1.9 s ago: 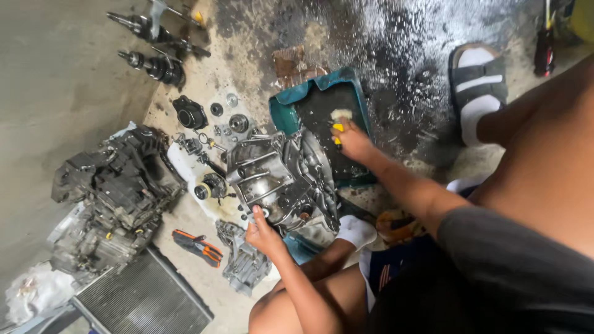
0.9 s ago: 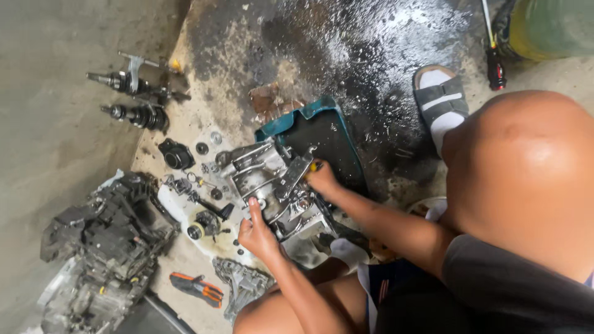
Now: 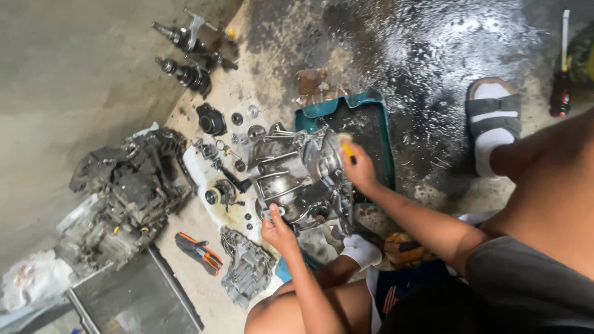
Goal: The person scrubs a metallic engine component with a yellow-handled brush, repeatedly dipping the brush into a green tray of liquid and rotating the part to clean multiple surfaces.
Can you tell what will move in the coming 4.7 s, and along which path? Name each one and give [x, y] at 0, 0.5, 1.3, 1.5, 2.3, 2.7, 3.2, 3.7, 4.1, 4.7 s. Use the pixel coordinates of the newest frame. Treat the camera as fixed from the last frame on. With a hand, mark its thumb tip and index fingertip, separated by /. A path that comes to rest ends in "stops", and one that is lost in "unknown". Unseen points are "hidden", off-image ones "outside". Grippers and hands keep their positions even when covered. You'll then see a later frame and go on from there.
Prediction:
silver metal gearbox housing: [299, 181] [300, 186] [298, 190] [298, 187] [307, 186] [307, 185] [308, 186] [314, 178] [319, 174] [322, 174]
yellow-handled brush: [346, 148] [360, 165] [340, 148] [342, 155] [337, 156] [356, 131] [346, 157] [359, 136] [371, 136] [318, 140]
left hand: [274, 206]/[283, 212] [270, 218]/[280, 230] [271, 225]/[282, 236] [274, 224]/[285, 233] [288, 230]/[293, 233] [285, 223]/[292, 230] [289, 227]/[294, 229] [297, 217]/[300, 216] [302, 206]/[303, 209] [309, 201]/[306, 204]
right hand: [339, 147]/[342, 138] [359, 170]/[353, 166] [337, 160]/[329, 146] [333, 158]/[329, 152] [328, 153]/[325, 149] [345, 125]/[345, 122] [337, 165]/[333, 155] [354, 147]/[348, 132] [360, 132]/[359, 126] [317, 152]/[308, 144]

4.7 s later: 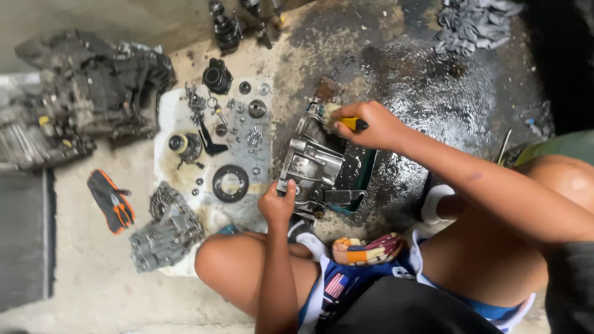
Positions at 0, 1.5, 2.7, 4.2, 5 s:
silver metal gearbox housing: [314, 162] [323, 159] [325, 158] [324, 154] [322, 153]
yellow-handled brush: [345, 121] [340, 113] [346, 115] [359, 105] [341, 104]
left hand: [292, 180]/[285, 183] [307, 164]/[292, 166] [312, 163]/[296, 163] [310, 157]/[296, 159] [312, 159]/[298, 164]
right hand: [340, 129]/[334, 120] [337, 121]/[330, 108] [341, 119]/[331, 109] [347, 112]/[346, 102] [329, 102]/[324, 95]

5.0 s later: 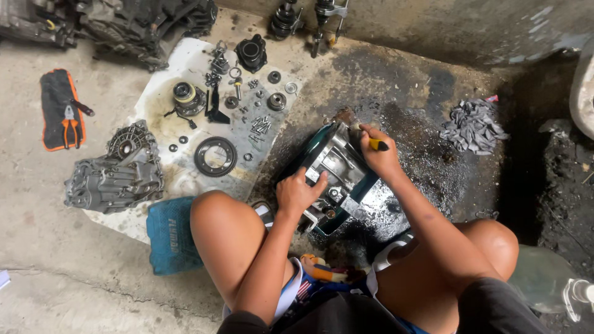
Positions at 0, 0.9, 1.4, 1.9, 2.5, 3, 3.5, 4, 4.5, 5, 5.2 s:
yellow-handled brush: [371, 141] [372, 147] [363, 151] [358, 146] [359, 148] [360, 156] [361, 149] [362, 149] [359, 156] [360, 150] [363, 150]
left hand: [325, 174]/[306, 173] [331, 178]/[309, 179] [319, 179]/[299, 181] [318, 183]/[298, 186] [320, 189]/[299, 189] [320, 183]/[299, 186] [323, 184]/[299, 179] [321, 182]/[297, 180] [317, 180]/[292, 172] [324, 182]/[297, 175] [327, 181]/[300, 178]
right hand: [363, 135]/[360, 126] [365, 141]/[362, 132] [356, 149]/[351, 140] [352, 148]/[350, 137] [357, 154]/[353, 149] [355, 156]/[351, 150] [357, 150]/[352, 143] [358, 151]/[353, 142] [353, 157]/[348, 151] [353, 147]/[349, 137] [358, 154]/[350, 143]

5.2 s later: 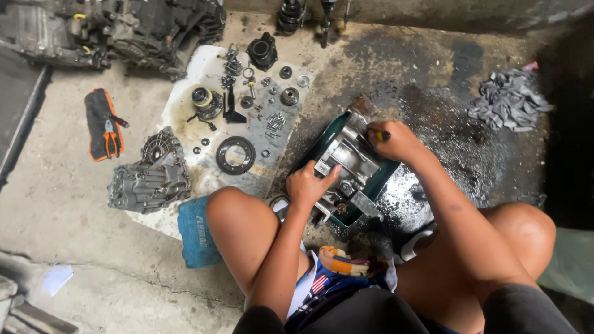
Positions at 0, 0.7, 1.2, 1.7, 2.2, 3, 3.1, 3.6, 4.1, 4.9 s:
yellow-handled brush: [378, 135] [377, 135] [376, 135] [377, 140] [367, 133] [367, 140] [369, 145] [373, 131] [381, 144] [378, 135]
left hand: [340, 169]/[314, 169] [338, 174]/[311, 166] [336, 174]/[312, 175] [338, 174]/[312, 168] [328, 177]/[311, 178] [330, 176]/[311, 179] [333, 177]/[311, 179] stops
right hand: [371, 139]/[364, 128] [370, 136]/[364, 129] [369, 137]/[364, 129] [371, 141]/[366, 135] [362, 136]/[358, 125] [363, 147]/[359, 139] [366, 145]/[362, 140] [368, 134]/[363, 126] [372, 146]/[369, 141] [369, 140]/[369, 138]

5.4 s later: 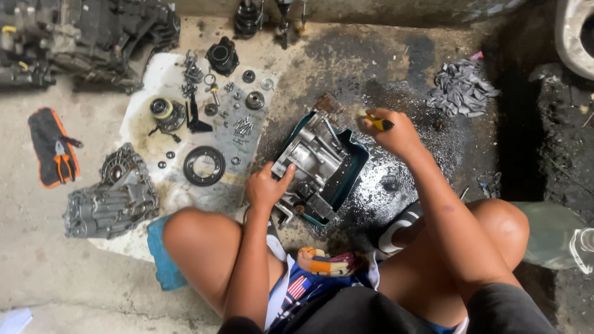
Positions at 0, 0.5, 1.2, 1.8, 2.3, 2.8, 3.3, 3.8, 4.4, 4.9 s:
silver metal gearbox housing: [311, 162] [299, 165] [297, 157] [292, 159] [298, 156] [305, 155] [317, 154] [309, 161] [313, 164] [320, 163]
yellow-handled brush: [375, 122] [358, 129] [354, 133] [385, 128] [328, 188] [330, 190] [328, 197] [327, 199] [387, 156] [372, 146]
left hand: [293, 168]/[276, 170] [280, 172]/[269, 167] [272, 137]/[263, 143] [260, 129]/[248, 155] [265, 127]/[254, 151] [277, 121]/[265, 144] [291, 120]/[280, 141] [275, 131]/[266, 152] [281, 132]/[271, 154] [296, 131]/[286, 140]
right hand: [366, 123]/[368, 112] [350, 127]/[347, 122] [347, 131]/[346, 123] [376, 124]/[380, 118] [323, 186]/[325, 185] [320, 188]/[324, 185] [321, 193]/[326, 190] [318, 200]/[323, 198] [382, 154]/[384, 144] [359, 145]/[360, 130]

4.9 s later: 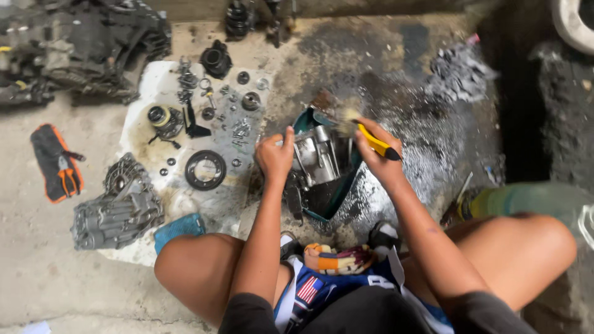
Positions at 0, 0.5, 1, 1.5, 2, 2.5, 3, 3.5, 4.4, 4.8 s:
yellow-handled brush: [368, 138] [360, 137] [363, 131] [365, 127] [358, 131] [355, 137] [369, 133] [373, 111] [363, 115] [359, 116]
right hand: [356, 139]/[356, 124] [342, 136]/[344, 126] [347, 127]/[346, 118] [350, 125]/[349, 116] [342, 128]/[343, 119] [342, 129]/[341, 122] [356, 121]/[360, 121] [359, 108]/[364, 118] [354, 104]/[361, 116] [349, 105]/[354, 115]

